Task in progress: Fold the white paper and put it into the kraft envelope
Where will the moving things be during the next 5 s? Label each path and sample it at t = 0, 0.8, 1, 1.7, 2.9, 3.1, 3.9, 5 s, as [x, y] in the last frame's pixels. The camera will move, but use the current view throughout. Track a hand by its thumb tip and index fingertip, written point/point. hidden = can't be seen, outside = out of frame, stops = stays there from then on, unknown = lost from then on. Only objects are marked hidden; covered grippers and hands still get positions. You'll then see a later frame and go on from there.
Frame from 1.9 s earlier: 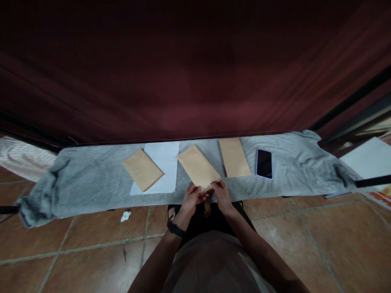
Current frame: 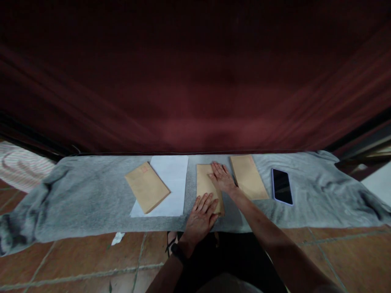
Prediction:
left hand: [217, 216]/[220, 201] [218, 215]/[216, 200] [217, 216]/[215, 200] [212, 196]/[215, 187] [219, 197]/[222, 186] [218, 210]/[221, 195] [213, 217]/[216, 204] [218, 204]/[221, 192]
right hand: [211, 175]/[211, 164] [207, 184]/[203, 174] [208, 191]/[203, 180] [213, 224]/[209, 209] [216, 220]/[210, 212] [218, 220]/[211, 214] [224, 224]/[216, 215] [224, 223]/[216, 215]

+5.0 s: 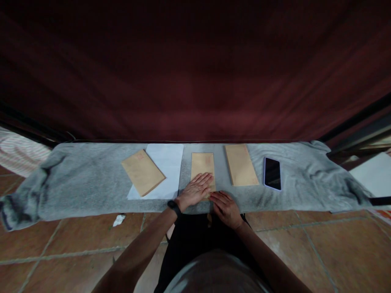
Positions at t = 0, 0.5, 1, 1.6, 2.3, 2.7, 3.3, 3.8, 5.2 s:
left hand: [210, 189]/[214, 178] [203, 206]/[208, 195] [201, 204]/[206, 197] [201, 203]/[207, 198] [198, 199]/[202, 195] [196, 197]/[201, 194] [202, 209]/[205, 195] [198, 209]/[198, 194] [214, 182]/[212, 171]
right hand: [215, 206]/[208, 199] [213, 205]/[206, 196] [209, 184]/[206, 173] [212, 191]/[208, 180] [213, 199]/[209, 197] [214, 196]/[211, 197] [207, 206]/[203, 195] [212, 210]/[209, 196] [212, 208]/[209, 196]

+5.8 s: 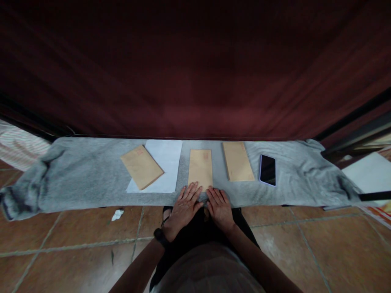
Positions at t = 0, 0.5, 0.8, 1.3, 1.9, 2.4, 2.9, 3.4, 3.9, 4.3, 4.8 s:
kraft envelope: [200, 169] [201, 170] [200, 170] [200, 170] [210, 163] [204, 170] stops
left hand: [201, 203]/[203, 189] [194, 203]/[197, 189] [195, 202]/[195, 188] [194, 188]/[187, 177] [201, 183]/[198, 176] [198, 187]/[198, 181] [195, 181]/[195, 173] [211, 167]/[211, 158] [209, 166]/[211, 157] [208, 191]/[212, 180] [194, 196]/[204, 188]
right hand: [209, 203]/[206, 192] [198, 204]/[197, 192] [208, 203]/[207, 190] [209, 200]/[206, 189] [215, 184]/[211, 186] [207, 193]/[203, 197] [207, 202]/[202, 191] [206, 201]/[202, 189] [207, 200]/[203, 190] [212, 200]/[205, 190] [214, 197]/[210, 187]

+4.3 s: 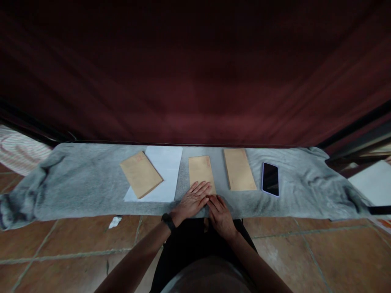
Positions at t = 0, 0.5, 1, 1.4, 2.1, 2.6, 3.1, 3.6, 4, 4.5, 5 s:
left hand: [208, 201]/[213, 189] [194, 205]/[204, 198] [196, 208]/[204, 199] [205, 221]/[202, 200] [207, 211]/[206, 193] [207, 215]/[207, 195] [203, 219]/[207, 200] [203, 217]/[207, 200] stops
right hand: [212, 211]/[204, 200] [215, 207]/[210, 196] [211, 208]/[207, 197] [206, 214]/[205, 199] [211, 213]/[210, 199] [210, 209]/[206, 196] [209, 192]/[206, 181] [206, 172]/[206, 163] [197, 193]/[191, 185] [192, 170]/[189, 163] [196, 180]/[192, 171]

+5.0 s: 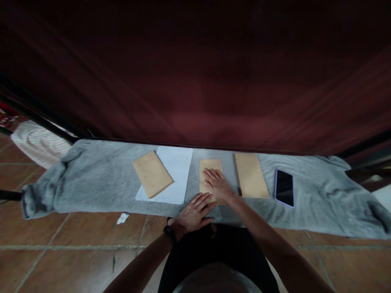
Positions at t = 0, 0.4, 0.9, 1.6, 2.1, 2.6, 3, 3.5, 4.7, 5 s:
left hand: [213, 221]/[216, 205] [212, 220]/[216, 205] [209, 219]/[210, 204] [208, 219]/[210, 203] [204, 215]/[206, 205] [204, 208]/[212, 201] [209, 203]/[214, 195] [216, 200]/[212, 204] [215, 213]/[215, 204] [220, 217]/[217, 200]
right hand: [206, 183]/[202, 173] [213, 210]/[212, 195] [222, 218]/[222, 201] [225, 218]/[223, 204] [228, 217]/[225, 205] [228, 209]/[226, 200] [228, 199]/[224, 196] [220, 203]/[219, 204] [216, 220]/[211, 206] [220, 220]/[215, 205]

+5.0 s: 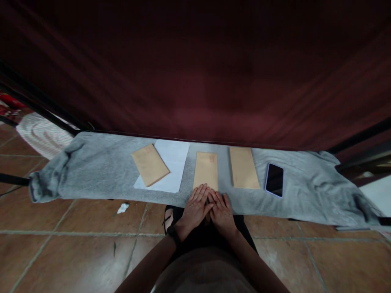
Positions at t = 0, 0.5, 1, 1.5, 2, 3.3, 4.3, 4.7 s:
left hand: [211, 205]/[210, 189] [220, 175]/[218, 164] [219, 173]/[217, 162] [213, 207]/[213, 189] [209, 213]/[209, 192] [201, 209]/[202, 193] [206, 210]/[204, 193] [208, 208]/[210, 193]

